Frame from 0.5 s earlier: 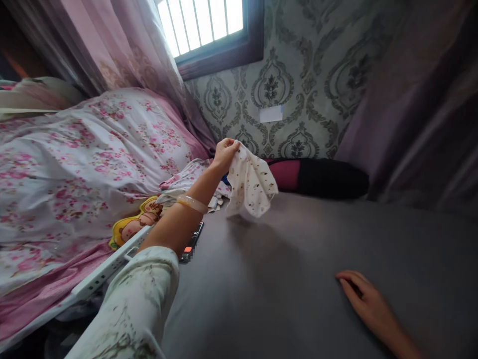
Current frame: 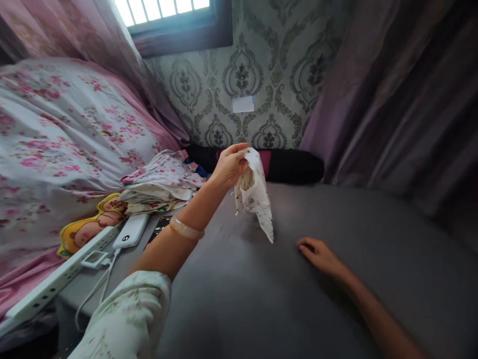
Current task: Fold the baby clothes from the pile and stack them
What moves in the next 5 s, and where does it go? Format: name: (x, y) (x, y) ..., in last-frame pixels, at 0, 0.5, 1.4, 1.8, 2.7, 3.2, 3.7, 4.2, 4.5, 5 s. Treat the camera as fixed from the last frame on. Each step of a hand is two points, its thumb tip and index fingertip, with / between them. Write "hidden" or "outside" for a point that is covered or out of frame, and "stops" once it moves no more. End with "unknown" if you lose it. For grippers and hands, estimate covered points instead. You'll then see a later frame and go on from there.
white patterned baby shirt: (254, 189) (257, 201) (269, 214) (279, 221) (285, 234) (284, 236) (285, 235) (279, 233) (276, 227) (274, 214)
left hand: (247, 153)/(248, 144) (255, 171)/(251, 159) (251, 196)/(250, 194) (254, 207)/(254, 209) (256, 219)/(256, 215) (255, 214)/(256, 213) (260, 215)/(253, 214) (244, 207)/(248, 207) (252, 201)/(245, 205) (249, 180)/(244, 181)
right hand: (299, 245)/(295, 248) (269, 207)/(273, 200) (282, 193)/(279, 194) (291, 192)/(291, 200) (304, 213)/(303, 212) (305, 214)/(304, 214) (300, 214)/(300, 214) (301, 209)/(296, 207) (306, 204)/(301, 203) (321, 190)/(319, 190)

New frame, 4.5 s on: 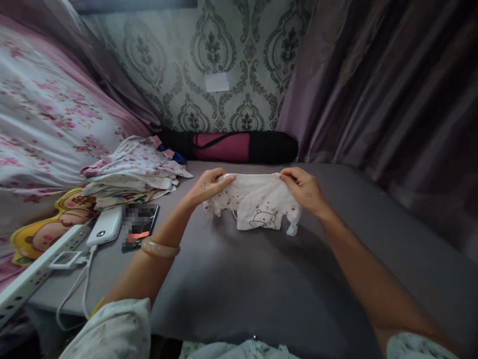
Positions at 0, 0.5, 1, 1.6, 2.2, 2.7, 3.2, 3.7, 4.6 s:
white patterned baby shirt: (256, 200) (254, 188) (264, 171) (270, 177) (265, 175) (262, 168) (262, 176) (267, 181) (256, 248)
left hand: (233, 179)/(227, 185) (228, 158)/(223, 160) (232, 152)/(229, 155) (233, 148)/(234, 150) (234, 156)/(232, 158) (229, 143)/(230, 144) (231, 142)/(232, 147) (225, 146)/(227, 150) (230, 203)/(228, 207)
right hand: (282, 177)/(277, 177) (293, 163)/(292, 163) (302, 159)/(298, 159) (309, 152)/(302, 152) (302, 162)/(298, 164) (303, 151)/(300, 152) (298, 145)/(297, 147) (306, 147)/(302, 150) (277, 207)/(275, 209)

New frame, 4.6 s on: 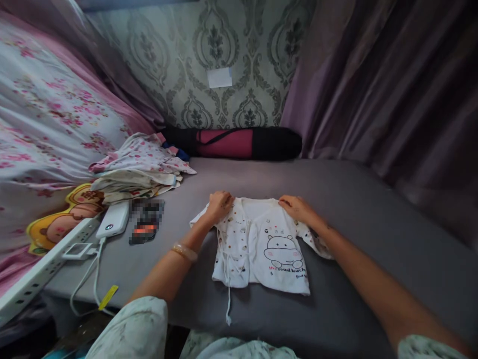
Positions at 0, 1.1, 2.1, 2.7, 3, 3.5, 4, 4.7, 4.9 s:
white patterned baby shirt: (259, 242) (259, 212) (258, 212) (262, 209) (258, 207) (256, 207) (253, 207) (255, 207) (257, 207)
left hand: (233, 198)/(231, 202) (239, 179)/(236, 183) (243, 180)/(242, 181) (256, 188)/(256, 181) (279, 194)/(280, 192) (280, 198)/(281, 191) (281, 198)/(282, 190) (279, 195)/(280, 189) (273, 199)/(276, 191)
right hand: (281, 202)/(278, 204) (276, 184)/(275, 186) (270, 182)/(270, 183) (307, 198)/(308, 202) (305, 213)/(310, 217) (322, 198)/(319, 197) (326, 197)/(322, 195) (283, 192)/(280, 187) (278, 194)/(282, 187)

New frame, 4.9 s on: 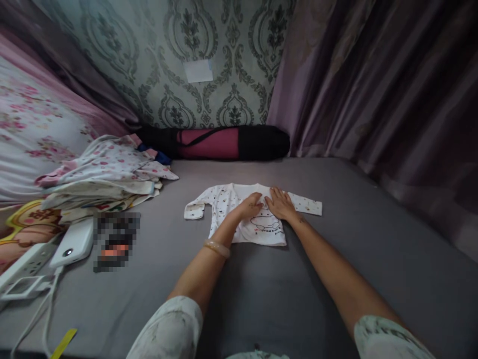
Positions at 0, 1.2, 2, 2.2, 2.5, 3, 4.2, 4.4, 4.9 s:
left hand: (262, 204)/(264, 195) (194, 208)/(187, 208) (179, 195)/(181, 192) (183, 191)/(182, 189) (180, 192)/(176, 186) unknown
right hand: (267, 198)/(271, 190) (239, 195)/(239, 186) (212, 197)/(218, 187) (213, 197)/(216, 187) (212, 197)/(216, 187) (213, 197)/(216, 187) (212, 199)/(215, 188) (212, 199)/(215, 189) (222, 183)/(222, 179)

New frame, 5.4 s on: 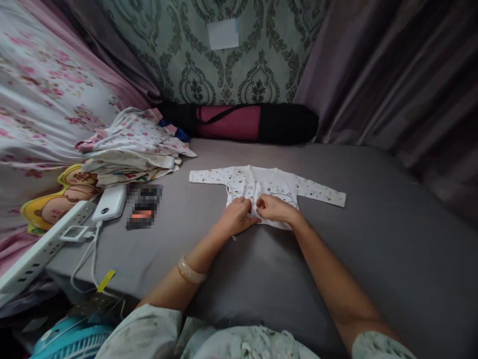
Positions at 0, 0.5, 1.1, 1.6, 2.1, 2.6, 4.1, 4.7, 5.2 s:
left hand: (257, 219)/(252, 213) (248, 214)/(249, 214) (255, 208)/(252, 214) (255, 212)/(257, 213) (268, 228)/(266, 222) (232, 201)/(229, 200) (246, 213)/(243, 196) (262, 202)/(253, 209) (259, 201)/(251, 208)
right hand: (259, 211)/(258, 208) (260, 215)/(257, 208) (265, 196)/(265, 199) (258, 197)/(257, 200) (254, 199)/(257, 208) (255, 180)/(257, 180) (240, 176)/(241, 169) (267, 178)/(262, 176) (268, 180)/(264, 178)

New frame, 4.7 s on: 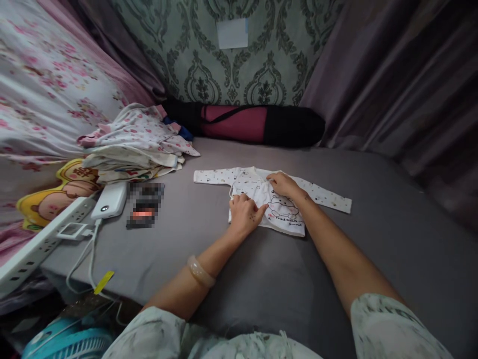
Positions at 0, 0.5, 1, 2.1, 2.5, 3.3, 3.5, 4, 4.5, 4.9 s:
left hand: (267, 206)/(256, 213) (264, 205)/(255, 212) (257, 210)/(255, 212) (256, 214)/(256, 205) (248, 205)/(252, 201) (234, 201)/(231, 203) (231, 203)/(230, 204) (233, 202)/(229, 205) (231, 204)/(227, 208) (237, 211)/(228, 213)
right hand: (271, 182)/(266, 179) (272, 184)/(268, 181) (271, 183)/(268, 181) (260, 175)/(262, 174) (245, 178)/(248, 170) (241, 199)/(240, 200) (247, 192)/(245, 194) (255, 189)/(250, 187) (237, 199)/(241, 187) (268, 207)/(272, 194)

